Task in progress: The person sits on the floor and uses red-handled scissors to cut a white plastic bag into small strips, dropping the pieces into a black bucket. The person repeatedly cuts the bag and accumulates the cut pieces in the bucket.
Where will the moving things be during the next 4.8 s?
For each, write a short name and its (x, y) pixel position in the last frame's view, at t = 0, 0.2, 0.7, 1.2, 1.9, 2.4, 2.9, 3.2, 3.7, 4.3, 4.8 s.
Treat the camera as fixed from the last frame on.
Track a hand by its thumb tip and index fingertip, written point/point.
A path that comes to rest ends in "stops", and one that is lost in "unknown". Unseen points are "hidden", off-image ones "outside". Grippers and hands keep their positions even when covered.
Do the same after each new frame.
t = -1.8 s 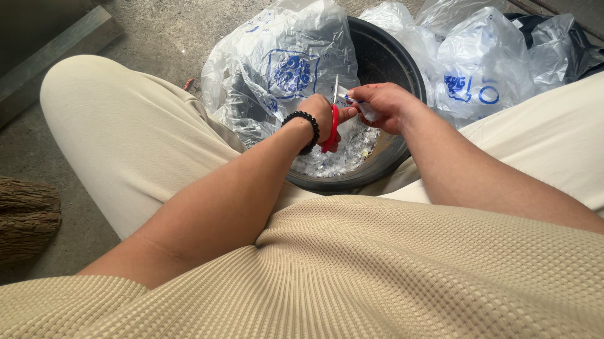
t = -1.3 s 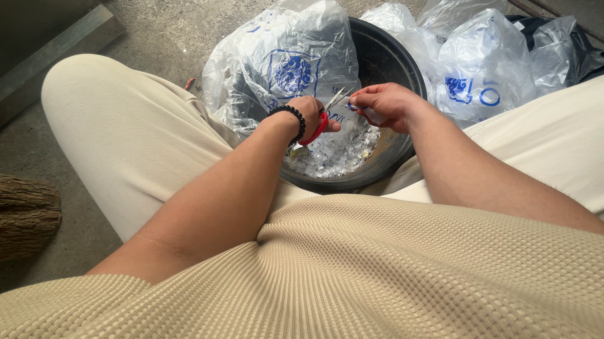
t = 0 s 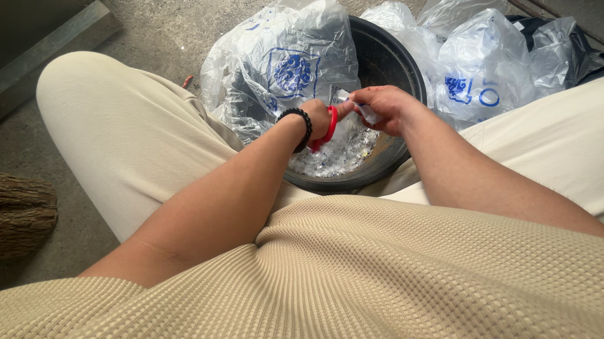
folded white plastic strip with blue print: (359, 106) (361, 112) (361, 113) (358, 107) (359, 108) (362, 118) (363, 116) (363, 117) (363, 119) (360, 109) (359, 112)
left hand: (353, 105)/(324, 137) (349, 125)/(315, 124) (343, 132)/(307, 126) (349, 104)/(330, 136) (354, 103)/(334, 132) (344, 136)/(315, 130) (344, 137)/(305, 132) (344, 137)/(306, 132) (344, 139)/(309, 131) (353, 92)/(344, 124) (360, 103)/(345, 128)
right hand: (351, 97)/(351, 99) (350, 100)/(347, 101) (348, 104)/(346, 103) (352, 97)/(350, 99) (350, 97)/(347, 99) (348, 108)/(346, 109) (350, 107)/(347, 107) (350, 108)/(347, 108) (348, 109)/(346, 109) (349, 98)/(350, 97) (347, 96)/(344, 99)

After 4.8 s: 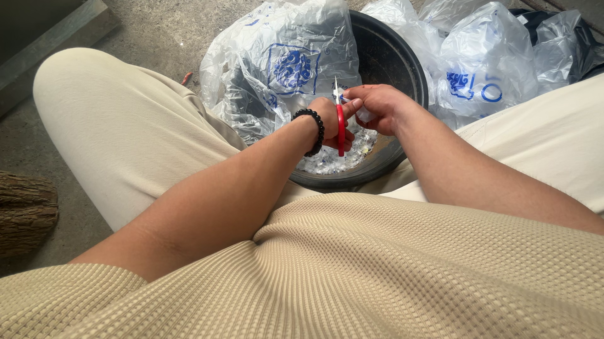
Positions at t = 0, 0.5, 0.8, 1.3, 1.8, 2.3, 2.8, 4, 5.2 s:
red-handled scissors: (340, 112) (328, 111) (327, 114) (330, 116) (341, 112) (339, 118) (326, 119) (319, 91) (340, 114)
left hand: (361, 100)/(346, 125) (351, 116)/(314, 128) (343, 131)/(308, 122) (348, 133)/(312, 125) (361, 97)/(347, 128) (362, 110)/(339, 132) (347, 133)/(308, 133) (336, 99)/(331, 96) (362, 103)/(342, 126)
right hand: (347, 93)/(345, 96) (348, 96)/(347, 97) (348, 103)/(345, 103) (346, 102)/(347, 105) (346, 95)/(343, 95) (346, 98)/(347, 100) (346, 105)/(353, 100) (343, 101)/(348, 100) (343, 96)/(343, 100)

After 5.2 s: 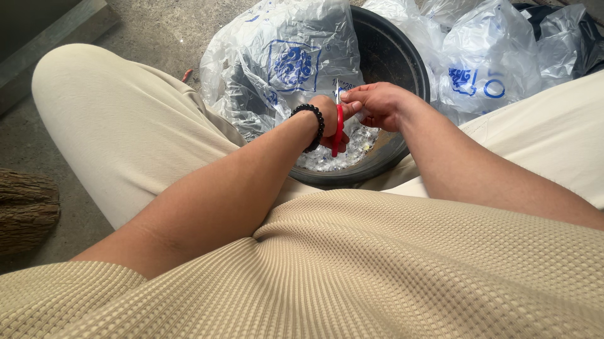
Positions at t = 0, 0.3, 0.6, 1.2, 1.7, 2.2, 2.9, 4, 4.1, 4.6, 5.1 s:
red-handled scissors: (340, 113) (335, 112) (324, 117) (328, 120) (343, 117) (342, 115) (329, 114) (313, 86) (314, 86) (340, 114) (338, 113)
folded white plastic strip with blue print: (359, 109) (357, 106) (363, 119) (362, 122) (359, 111) (358, 110) (358, 115) (343, 109) (342, 109) (347, 94) (348, 96)
left hand: (362, 102)/(342, 126) (358, 102)/(334, 126) (344, 136)/(308, 133) (344, 141)/(317, 137) (361, 103)/(342, 132) (365, 106)/(346, 128) (346, 134)/(312, 127) (329, 96)/(322, 91) (329, 99)/(325, 94) (362, 103)/(340, 135) (360, 109)/(342, 123)
right hand: (343, 96)/(343, 100) (348, 99)/(350, 102) (347, 111)/(347, 113) (346, 115)/(346, 118) (345, 97)/(346, 102) (346, 97)/(346, 102) (347, 108)/(345, 110) (335, 104)/(338, 107) (337, 106)/(340, 106) (346, 94)/(347, 97) (345, 95)/(344, 98)

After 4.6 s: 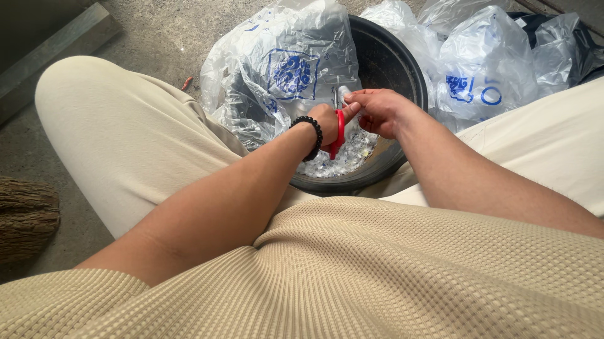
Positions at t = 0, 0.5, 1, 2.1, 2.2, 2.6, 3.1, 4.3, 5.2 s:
red-handled scissors: (340, 117) (337, 116) (326, 117) (342, 116) (341, 118) (340, 117) (329, 122) (321, 95) (340, 110)
folded white plastic strip with blue print: (346, 97) (347, 99) (354, 114) (353, 102) (351, 102) (348, 101) (349, 114) (342, 118) (349, 91)
left hand: (361, 106)/(339, 137) (360, 112)/(342, 126) (350, 129)/(319, 134) (361, 101)/(345, 132) (363, 106)/(342, 132) (363, 110)/(342, 130) (348, 141)/(311, 134) (334, 106)/(330, 103) (365, 103)/(348, 122)
right hand: (346, 97)/(346, 100) (344, 98)/(344, 101) (349, 105)/(350, 105) (347, 98)/(347, 103) (347, 98)/(346, 104) (346, 99)/(346, 104) (346, 114)/(344, 114) (339, 109)/(343, 113) (352, 90)/(351, 93)

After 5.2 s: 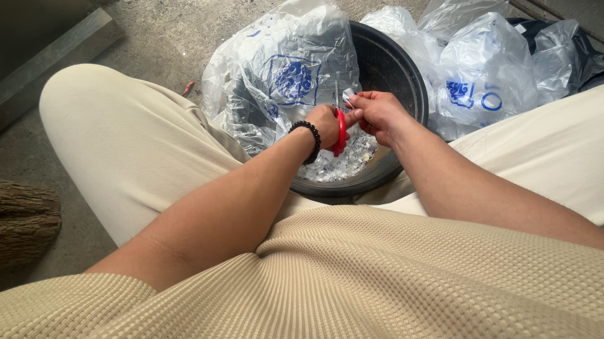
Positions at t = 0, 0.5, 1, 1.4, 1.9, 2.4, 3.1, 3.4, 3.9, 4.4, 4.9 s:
red-handled scissors: (340, 117) (338, 111) (344, 113) (340, 115) (341, 120) (329, 125) (331, 129) (330, 129) (330, 112) (315, 95) (343, 121)
folded white plastic strip with blue print: (349, 98) (355, 88) (349, 92) (347, 99) (347, 103) (346, 115) (350, 116) (347, 117) (342, 114) (337, 110) (347, 102)
left hand: (365, 110)/(348, 128) (359, 98)/(346, 127) (361, 99)/(349, 130) (362, 106)/(346, 128) (363, 111)/(344, 130) (348, 138)/(319, 139) (350, 138)/(313, 143) (343, 150)/(313, 138) (350, 113)/(335, 120) (332, 103)/(327, 101) (359, 103)/(348, 136)
right hand: (352, 97)/(351, 100) (358, 88)/(359, 90) (352, 91)/(352, 94) (348, 97)/(347, 99) (348, 99)/(349, 100) (351, 114)/(350, 111) (353, 114)/(353, 113) (350, 119)/(351, 118) (348, 112)/(351, 111) (343, 112)/(344, 112) (347, 103)/(348, 110)

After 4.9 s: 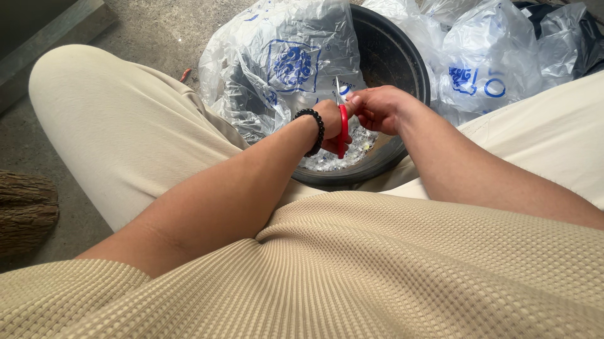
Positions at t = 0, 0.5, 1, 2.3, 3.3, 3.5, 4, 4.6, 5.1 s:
red-handled scissors: (343, 113) (341, 115) (330, 119) (342, 122) (331, 125) (330, 126) (326, 102) (314, 93) (332, 117)
folded white plastic strip with blue print: (346, 94) (345, 96) (349, 118) (346, 104) (350, 121) (348, 120) (342, 125) (336, 108) (350, 98)
left hand: (358, 95)/(347, 128) (363, 107)/(345, 129) (350, 135)/(315, 134) (364, 113)/(344, 136) (348, 144)/(311, 138) (347, 144)/(317, 145) (345, 112)/(334, 111) (329, 101)/(322, 97) (355, 123)/(317, 139)
right hand: (347, 94)/(348, 102) (347, 99)/(348, 103) (348, 115)/(349, 115) (349, 105)/(347, 111) (349, 118)/(347, 119) (348, 118)/(348, 119) (343, 127)/(343, 122) (342, 103)/(340, 108) (355, 96)/(356, 100)

